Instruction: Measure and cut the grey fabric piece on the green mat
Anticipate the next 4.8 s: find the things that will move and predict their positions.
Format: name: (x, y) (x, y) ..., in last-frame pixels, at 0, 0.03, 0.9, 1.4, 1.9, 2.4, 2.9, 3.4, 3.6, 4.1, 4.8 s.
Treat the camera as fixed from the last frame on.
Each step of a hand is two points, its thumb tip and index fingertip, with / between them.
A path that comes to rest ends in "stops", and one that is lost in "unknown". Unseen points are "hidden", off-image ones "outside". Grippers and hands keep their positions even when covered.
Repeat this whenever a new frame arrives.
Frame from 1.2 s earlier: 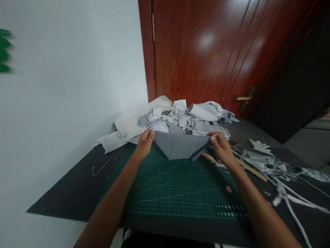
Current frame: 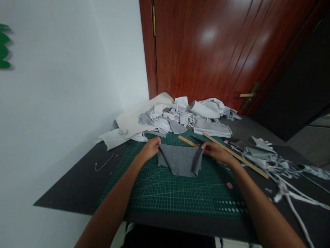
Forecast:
grey fabric piece: (180, 159) (180, 159) (181, 157) (184, 156) (182, 158) (186, 147) (187, 145) (186, 144) (186, 144) (185, 143) (180, 141)
right hand: (201, 152)/(203, 150) (201, 151)/(204, 149) (202, 148)/(204, 151) (206, 149)/(204, 149) (209, 168)/(193, 159) (199, 141)/(198, 140) (205, 137)/(207, 140) (208, 135)/(208, 138) (211, 134)/(210, 137) (215, 134)/(216, 132) (205, 138)/(211, 133)

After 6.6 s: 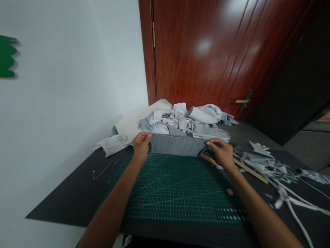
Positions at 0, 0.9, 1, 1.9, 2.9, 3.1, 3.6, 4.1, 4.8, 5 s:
grey fabric piece: (178, 145) (177, 145) (177, 145) (176, 166) (177, 165) (177, 165) (177, 165) (177, 165) (175, 172) (178, 186)
left hand: (152, 134)/(149, 135) (152, 134)/(149, 135) (151, 134)/(149, 136) (158, 150)/(161, 146) (179, 167)/(178, 153) (177, 163)/(176, 154) (174, 161)/(174, 154) (171, 158)/(170, 155) (165, 167)/(168, 169) (151, 152)/(166, 166)
right hand: (207, 142)/(209, 142) (207, 141)/(209, 142) (207, 141)/(210, 143) (198, 160)/(199, 159) (197, 155)/(200, 157) (197, 156)/(200, 157) (197, 158)/(200, 158) (198, 157)/(200, 157) (206, 170)/(204, 170) (204, 185)/(202, 191)

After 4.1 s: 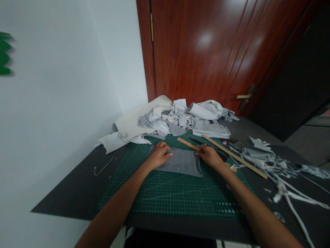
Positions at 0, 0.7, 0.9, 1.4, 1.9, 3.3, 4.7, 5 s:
grey fabric piece: (177, 161) (175, 168) (177, 182) (173, 180) (174, 175) (157, 170) (172, 165) (168, 173)
wide wooden ruler: (196, 148) (196, 148) (196, 148) (196, 148) (196, 148) (208, 152) (203, 153) (203, 153)
left hand: (171, 154)/(170, 152) (164, 163)/(167, 165) (150, 149)/(166, 162) (167, 158)/(166, 152) (169, 155)/(164, 146) (148, 134)/(159, 131) (160, 141)/(158, 135) (164, 146)/(163, 143)
right hand: (197, 153)/(200, 154) (205, 166)/(204, 166) (203, 181)/(201, 186) (185, 165)/(181, 157) (183, 162)/(182, 150) (201, 152)/(202, 149) (192, 146)/(187, 153) (191, 161)/(194, 166)

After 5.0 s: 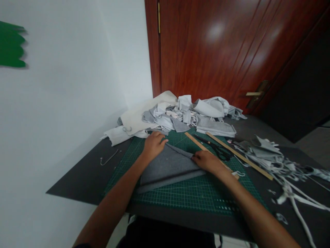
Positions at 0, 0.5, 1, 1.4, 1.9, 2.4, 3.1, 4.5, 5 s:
grey fabric piece: (169, 167) (174, 163) (172, 163) (176, 168) (174, 167) (174, 164) (174, 165) (172, 168) (174, 172)
wide wooden ruler: (206, 151) (206, 150) (200, 148) (190, 142) (181, 171) (177, 181) (175, 183) (173, 190) (174, 192)
narrow wooden ruler: (239, 156) (239, 156) (239, 156) (239, 156) (239, 156) (239, 156) (239, 156) (180, 173) (181, 163)
left hand: (166, 141)/(165, 138) (187, 173)/(183, 153) (187, 177)/(187, 164) (186, 197)/(192, 194) (187, 200)/(181, 193) (179, 184)/(176, 175) (180, 185)/(174, 180) (189, 205)/(186, 191) (192, 213)/(188, 192)
right hand: (193, 157)/(196, 162) (207, 152)/(207, 145) (201, 149)/(200, 150) (198, 145)/(191, 142) (177, 167)/(173, 171) (217, 172)/(212, 160) (262, 144)/(268, 140) (181, 172)/(177, 170) (187, 163)/(179, 160)

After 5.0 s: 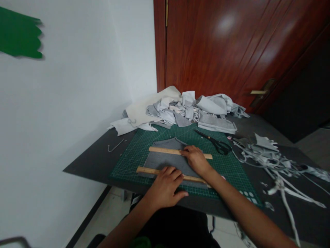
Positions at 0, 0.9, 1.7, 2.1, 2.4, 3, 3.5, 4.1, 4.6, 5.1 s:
grey fabric piece: (173, 161) (174, 162) (176, 158) (176, 158) (175, 158) (175, 153) (176, 154) (178, 156) stops
wide wooden ruler: (172, 176) (175, 177) (177, 173) (178, 176) (177, 178) (176, 169) (177, 174) (177, 177) stops
narrow wooden ruler: (180, 152) (181, 146) (183, 137) stops
left hand: (188, 196)/(185, 179) (189, 205)/(188, 182) (191, 198)/(188, 171) (190, 208)/(188, 180) (192, 213)/(188, 182) (194, 199)/(189, 173) (195, 216)/(188, 177) (196, 222)/(188, 180) (198, 225)/(189, 179) (182, 182)/(183, 172)
right hand: (186, 155)/(179, 152) (187, 153)/(180, 149) (187, 155)/(181, 148) (187, 160)/(181, 149) (187, 155)/(181, 145) (188, 151)/(186, 142) (188, 150)/(186, 141) unknown

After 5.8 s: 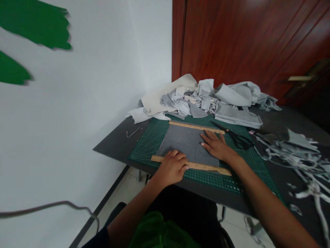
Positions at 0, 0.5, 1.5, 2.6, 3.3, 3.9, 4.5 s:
left hand: (188, 167)/(186, 167) (188, 168)/(185, 166) (187, 164)/(170, 145) (189, 167)/(186, 167) (185, 163)/(189, 163) stops
right hand: (202, 143)/(201, 135) (198, 165)/(200, 161) (201, 167)/(207, 170) (196, 167)/(197, 167) (216, 169)/(211, 169) (236, 167)/(229, 162) (240, 173)/(239, 173)

